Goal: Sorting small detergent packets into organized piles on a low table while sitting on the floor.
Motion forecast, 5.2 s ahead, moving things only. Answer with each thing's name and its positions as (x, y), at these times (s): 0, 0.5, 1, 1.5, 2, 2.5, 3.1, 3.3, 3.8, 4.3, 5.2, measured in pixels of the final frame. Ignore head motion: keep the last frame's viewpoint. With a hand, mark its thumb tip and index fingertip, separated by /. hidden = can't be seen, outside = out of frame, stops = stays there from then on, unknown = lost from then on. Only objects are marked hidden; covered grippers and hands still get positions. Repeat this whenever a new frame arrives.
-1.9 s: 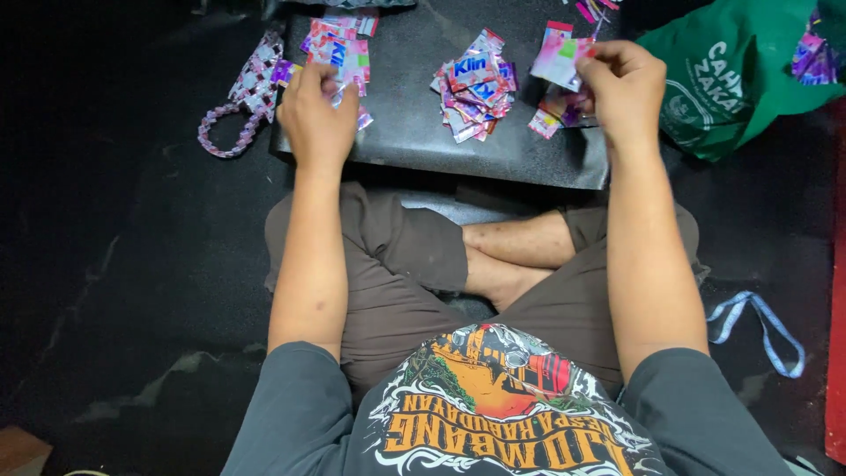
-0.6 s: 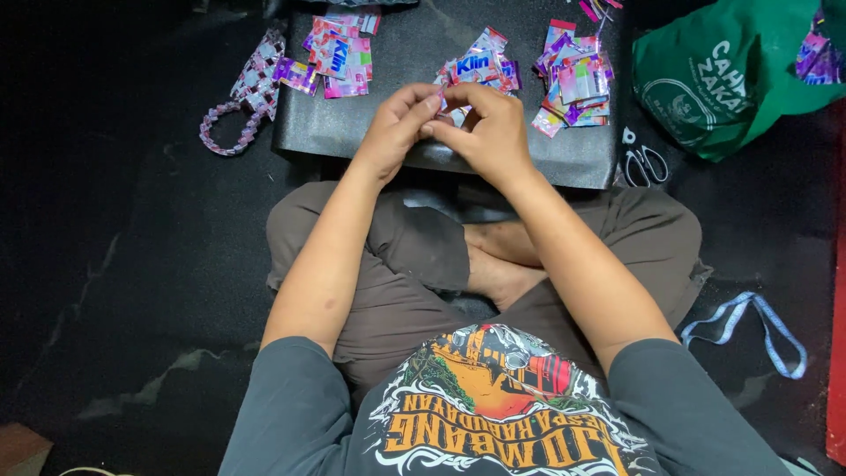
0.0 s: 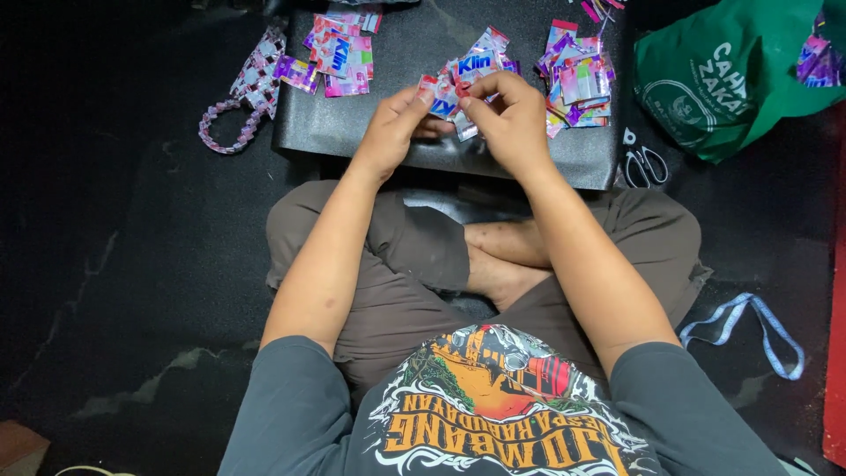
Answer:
Klin logo packet: (442, 99) (487, 96) (491, 89) (491, 89) (491, 89) hidden hidden hidden hidden hidden hidden
Klin logo packet: (336, 54) (336, 54) (336, 54) (333, 56) (373, 55) (478, 86) (492, 80) stops
small pink packet: (346, 86) (346, 86) (346, 86) (346, 86) hidden hidden (378, 114) (368, 113) (374, 105) (439, 125) (584, 74)
pink packet with green patch: hidden hidden hidden hidden hidden (363, 55) (363, 55) (363, 55) (363, 55) (363, 55) (380, 72)
left hand: (431, 94)/(447, 95) (331, 63)/(328, 49) (321, 72)/(297, 56) (335, 74)/(314, 67) (356, 63)/(350, 61) (382, 80)/(376, 69) (375, 102)/(378, 85) (365, 106)/(341, 79) (370, 121)/(358, 90) (439, 135)/(435, 117) (390, 94)/(382, 68)
right hand: (464, 99)/(472, 103) (510, 73)/(509, 78) (515, 66)/(514, 73) (531, 67)/(527, 72) (518, 79)/(516, 75) (491, 79)/(499, 84) (516, 60)/(529, 48) (540, 67)/(547, 58) (515, 89)/(519, 80) (454, 121)/(454, 112) (611, 77)/(612, 65)

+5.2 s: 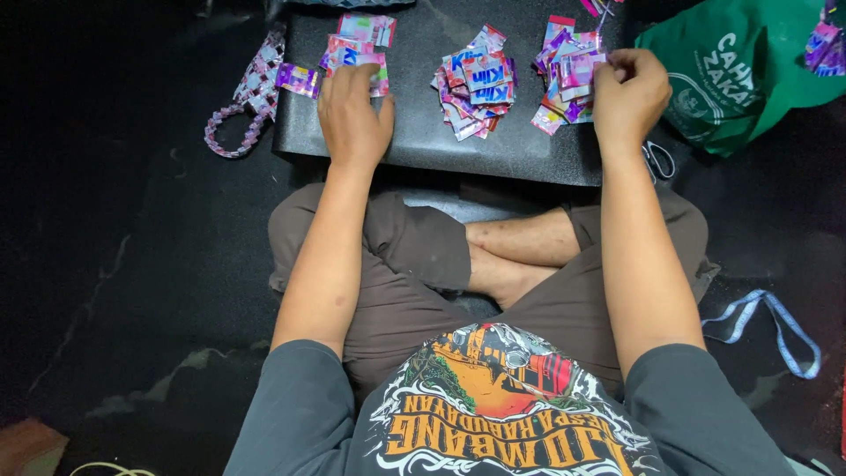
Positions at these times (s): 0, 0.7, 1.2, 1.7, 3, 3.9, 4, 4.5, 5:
pink packet with green patch: (374, 73) (385, 77) (391, 68) (512, 103) (581, 65) stops
Klin logo packet: (342, 54) hidden hidden (373, 85) (367, 72) (374, 85) (376, 83) (431, 81) (489, 73)
left hand: (386, 95)/(376, 68) (385, 98)/(376, 71) (378, 78)/(386, 62) (474, 131)/(501, 90) (374, 87)/(354, 60) (360, 73)/(352, 75) (356, 68)/(350, 74) (411, 80)/(408, 73) (475, 70)/(462, 57)
right hand: (609, 71)/(610, 59) (558, 102)/(558, 93) (495, 100)/(491, 89) (509, 120)/(511, 115) (592, 62)/(612, 58) (544, 124)/(556, 111) (544, 123)/(554, 110) (535, 129)/(541, 116) (501, 134)/(504, 123)

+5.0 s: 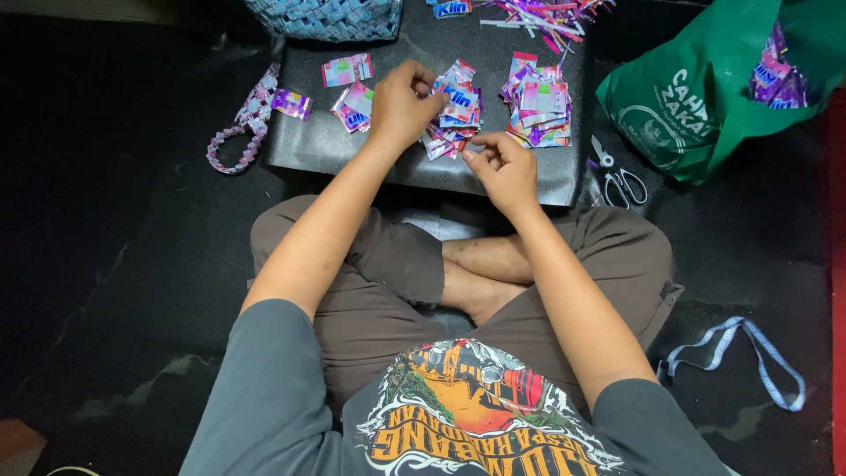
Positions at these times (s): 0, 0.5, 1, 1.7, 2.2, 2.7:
pink packet with green patch: (360, 99) (366, 103) (365, 104) (361, 92) (402, 114) (529, 99)
purple-pink Klin packet: (350, 118) hidden hidden (387, 174) hidden hidden
left hand: (444, 96)/(432, 85) (373, 111)/(351, 97) (364, 111)/(349, 96) (342, 91)/(335, 94) (391, 117)/(382, 112) (433, 235)/(433, 233)
right hand: (468, 154)/(472, 144) (472, 157)/(475, 148) (473, 157)/(475, 148) (474, 159)/(475, 149) (452, 173)/(453, 165) (545, 102)/(549, 99)

